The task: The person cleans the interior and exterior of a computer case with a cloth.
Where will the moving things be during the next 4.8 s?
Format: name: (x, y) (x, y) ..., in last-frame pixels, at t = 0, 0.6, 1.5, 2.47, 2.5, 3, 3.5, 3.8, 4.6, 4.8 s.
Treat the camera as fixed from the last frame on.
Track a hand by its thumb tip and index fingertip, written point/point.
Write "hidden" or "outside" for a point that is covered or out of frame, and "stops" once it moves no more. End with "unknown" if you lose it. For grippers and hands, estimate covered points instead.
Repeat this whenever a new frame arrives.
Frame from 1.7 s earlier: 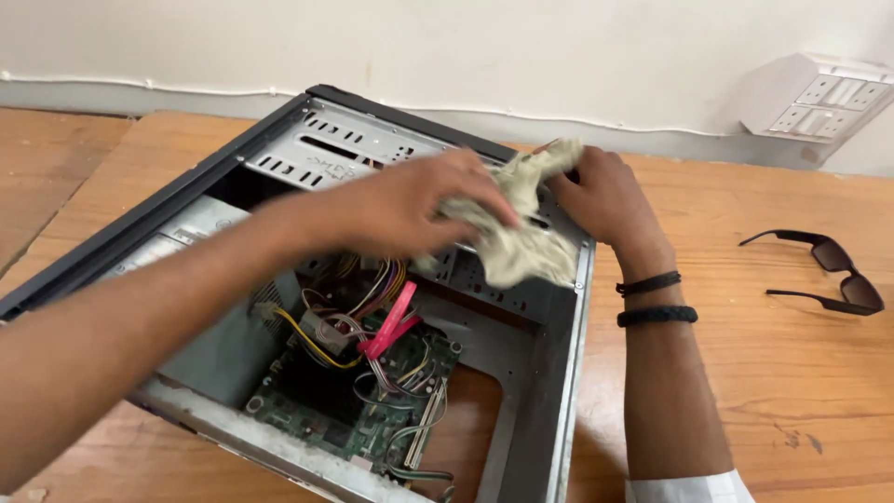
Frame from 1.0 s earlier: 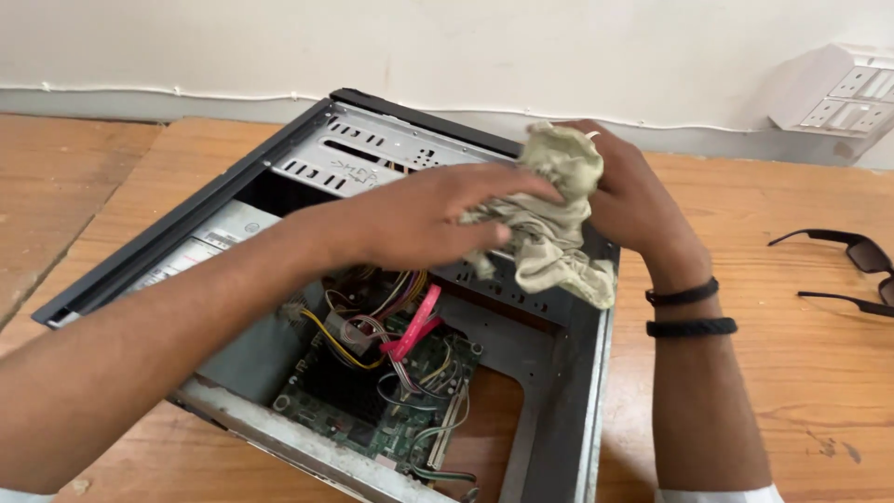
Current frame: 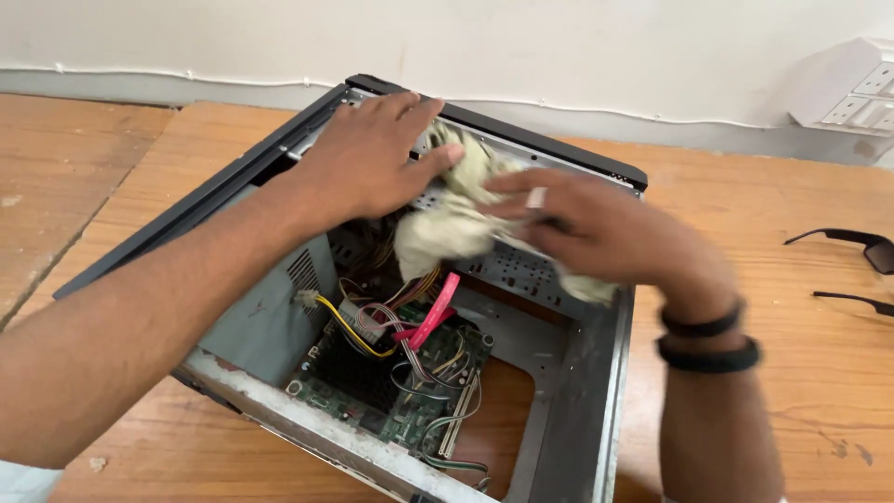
pale green cloth: (468, 217) (500, 214) (535, 230) (371, 185) (379, 189) (357, 175) (460, 233) (518, 251) (477, 245) (400, 211)
open computer case: (391, 300) (397, 298) (399, 280) (427, 291) (426, 287) (430, 311) (422, 303) (415, 300) (412, 305) (411, 298)
left hand: (451, 151)/(430, 96) (459, 176)/(437, 136) (434, 144)/(401, 99) (357, 70)/(337, 61) (360, 70)/(338, 60) (351, 50)/(342, 64) (368, 81)/(346, 68) (369, 88)/(341, 67) (356, 59)/(346, 64) (345, 46)/(341, 59)
right hand: (534, 226)/(493, 208) (542, 206)/(505, 191) (598, 246)/(545, 198) (417, 193)/(374, 147) (432, 203)/(386, 158) (376, 166)/(359, 119) (526, 258)/(463, 202) (593, 273)/(515, 195) (538, 260)/(455, 200) (440, 223)/(374, 158)

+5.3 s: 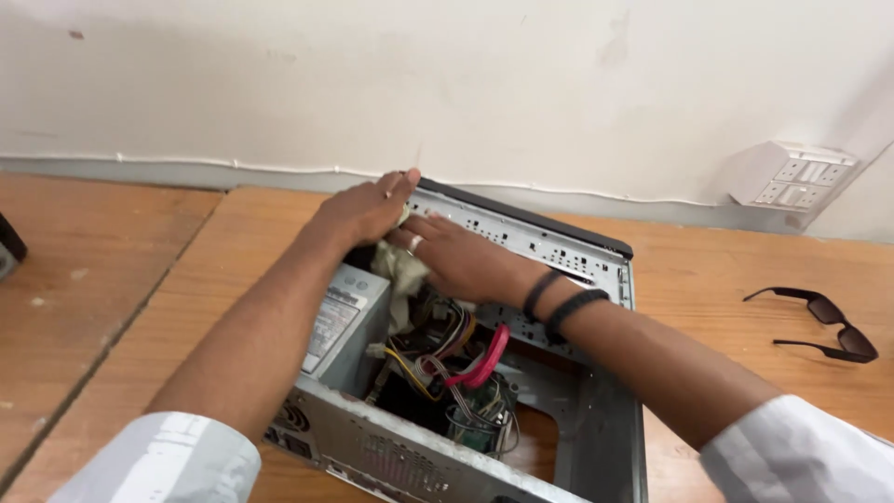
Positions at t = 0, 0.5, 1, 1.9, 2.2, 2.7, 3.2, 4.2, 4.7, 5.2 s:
pale green cloth: (400, 272) (557, 298) (400, 255) (610, 391) (612, 331) (659, 393) (636, 402) (660, 337) (614, 266) (655, 461)
open computer case: (447, 356) (442, 360) (453, 363) (443, 359) (419, 357) (440, 364) (441, 366) (454, 367) (442, 358) (449, 362)
left hand: (416, 173)/(400, 171) (421, 178)/(395, 169) (407, 170)/(395, 173) (426, 197)/(397, 177) (430, 218)/(402, 188) (400, 364)/(400, 328) (442, 355)/(415, 365) (458, 350)/(427, 363) (474, 358)/(440, 353) (421, 357)/(412, 291)
right hand: (428, 264)/(387, 234) (585, 309)/(553, 257) (414, 247)/(397, 213) (655, 382)/(621, 343) (627, 356)/(635, 300) (645, 396)/(618, 365) (610, 393)/(585, 396) (624, 351)/(631, 335) (591, 298)/(589, 294) (605, 482)/(611, 466)

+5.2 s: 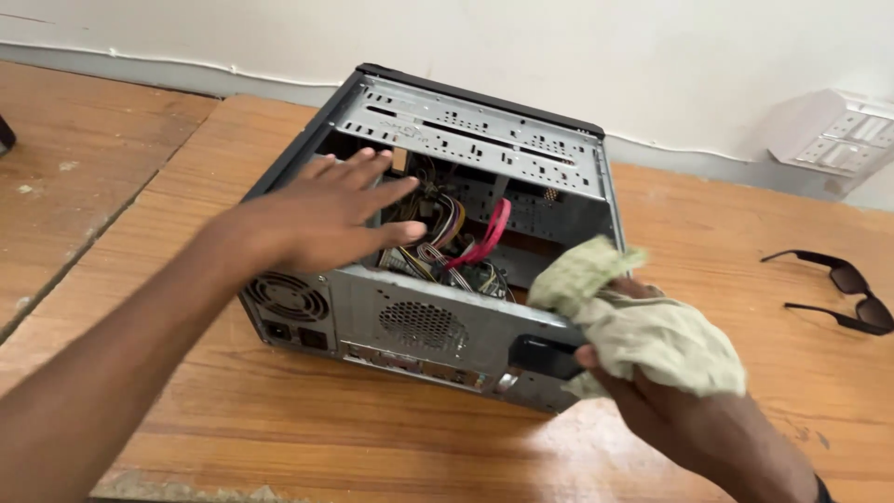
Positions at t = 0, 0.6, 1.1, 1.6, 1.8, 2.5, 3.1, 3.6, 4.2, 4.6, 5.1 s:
pale green cloth: (636, 324) (535, 306) (308, 297) (482, 296) (390, 290) (360, 267) (508, 293) (431, 289) (461, 297) (472, 291) hidden
open computer case: (440, 245) (445, 236) (446, 239) (444, 238) (451, 240) (458, 233) (444, 242) (449, 241) (457, 240) stops
pink SATA cable: (489, 235) (489, 235) (489, 235) (489, 235) (489, 235) (489, 235) (489, 235) (489, 235) (489, 235) (489, 235) (505, 205)
left hand: (412, 228)/(407, 176) (411, 214)/(402, 185) (406, 197)/(403, 186) (407, 197)/(406, 188) (409, 195)/(406, 183) (414, 194)/(410, 183) (413, 192)/(409, 184) (407, 194)/(405, 181) (414, 269)/(436, 258) (384, 252)/(409, 264) (609, 306)/(552, 307)
right hand: (584, 343)/(591, 332) (511, 348)/(491, 322) (351, 313)/(381, 292) (524, 257)/(524, 213) (449, 251)/(421, 234) (368, 266)/(412, 292) (514, 282)/(554, 326) (435, 265)/(434, 248) (464, 323)/(437, 271) (559, 270)/(526, 233) (542, 210)/(529, 200)

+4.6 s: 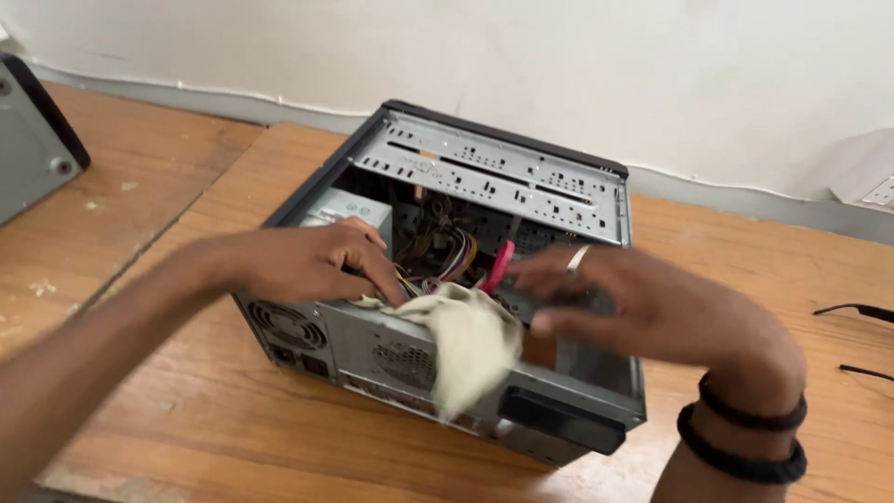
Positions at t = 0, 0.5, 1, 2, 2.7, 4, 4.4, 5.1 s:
pale green cloth: (461, 338) hidden hidden hidden hidden (527, 220) (549, 229) (576, 190)
pink SATA cable: (497, 268) (496, 252) (492, 247) (489, 258) (502, 262) (546, 267) (507, 305) (529, 277)
yellow-black power cable with connector: (375, 291) (375, 291) (375, 291) (375, 291) (375, 291) (375, 291) (501, 267) (559, 156)
left hand: (374, 296)/(401, 307) (594, 366)/(545, 358) (551, 399)/(563, 380) (409, 330)/(411, 334) (392, 278)/(379, 266) (459, 263)/(453, 235) (473, 242)/(472, 252) (561, 147)/(556, 137)
right hand: (540, 327)/(513, 284) (535, 259)/(525, 246) (546, 252)/(526, 249) (535, 247)/(524, 249) (527, 260)/(524, 251) (566, 212)/(549, 175) (574, 210)/(551, 169) (567, 204)/(574, 175)

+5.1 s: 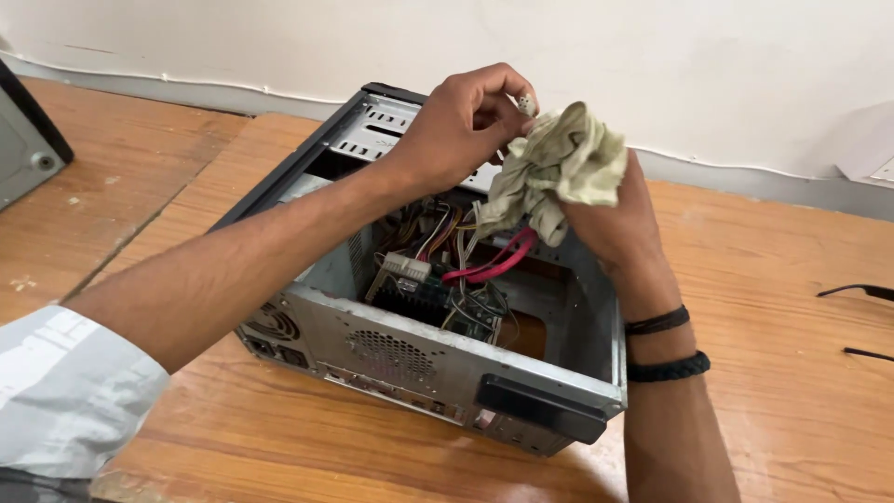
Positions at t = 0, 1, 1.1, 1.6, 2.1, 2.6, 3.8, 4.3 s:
pale green cloth: (556, 170) (585, 163) (563, 165) (567, 181) (494, 273) (503, 220) (532, 266) (590, 115)
pink SATA cable: (503, 261) (454, 281) stops
yellow-black power cable with connector: (520, 133) (516, 168) (525, 125) (548, 136) (518, 151) (562, 132) hidden hidden
multicolored power cable bundle: (440, 233) (440, 233) (440, 233) (440, 233) (440, 233) (440, 233) (443, 260) (445, 229)
left hand: (534, 124)/(529, 114) (530, 129)/(531, 104) (528, 136)/(531, 109) (546, 156)/(555, 123) (542, 103)/(529, 93) (543, 141)/(551, 111) (448, 243)/(424, 251) (491, 197)/(474, 197)
right hand: (546, 185)/(554, 154) (555, 167)/(568, 127) (553, 173)/(553, 125) (562, 145)/(567, 119) (506, 253)/(478, 231) (509, 198)/(516, 148) (514, 243)/(501, 231) (591, 127)/(610, 72)

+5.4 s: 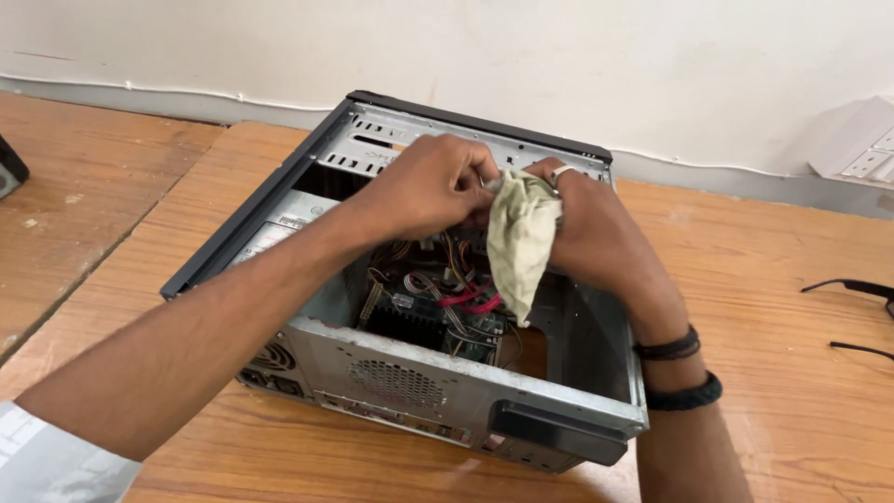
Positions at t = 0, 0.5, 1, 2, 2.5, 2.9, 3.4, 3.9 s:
pale green cloth: (520, 238) (521, 254) (523, 256) (517, 255) (518, 256) (513, 264) (514, 262) (523, 277)
multicolored power cable bundle: (458, 251) (459, 258) (463, 257) (473, 258) (474, 262) (469, 272) (462, 277) (462, 285)
left hand: (498, 200)/(492, 197) (492, 224)/(491, 215) (496, 230)/(500, 221) (493, 229)/(501, 218) (493, 221)/(503, 207) (489, 250)/(502, 223) (492, 258)/(503, 234) (482, 259)/(486, 243)
right hand: (507, 229)/(522, 192) (518, 247)/(518, 220) (513, 244)/(517, 212) (520, 249)/(538, 226) (519, 243)/(517, 211) (518, 253)/(530, 229) (512, 250)/(510, 213) (514, 251)/(509, 223)

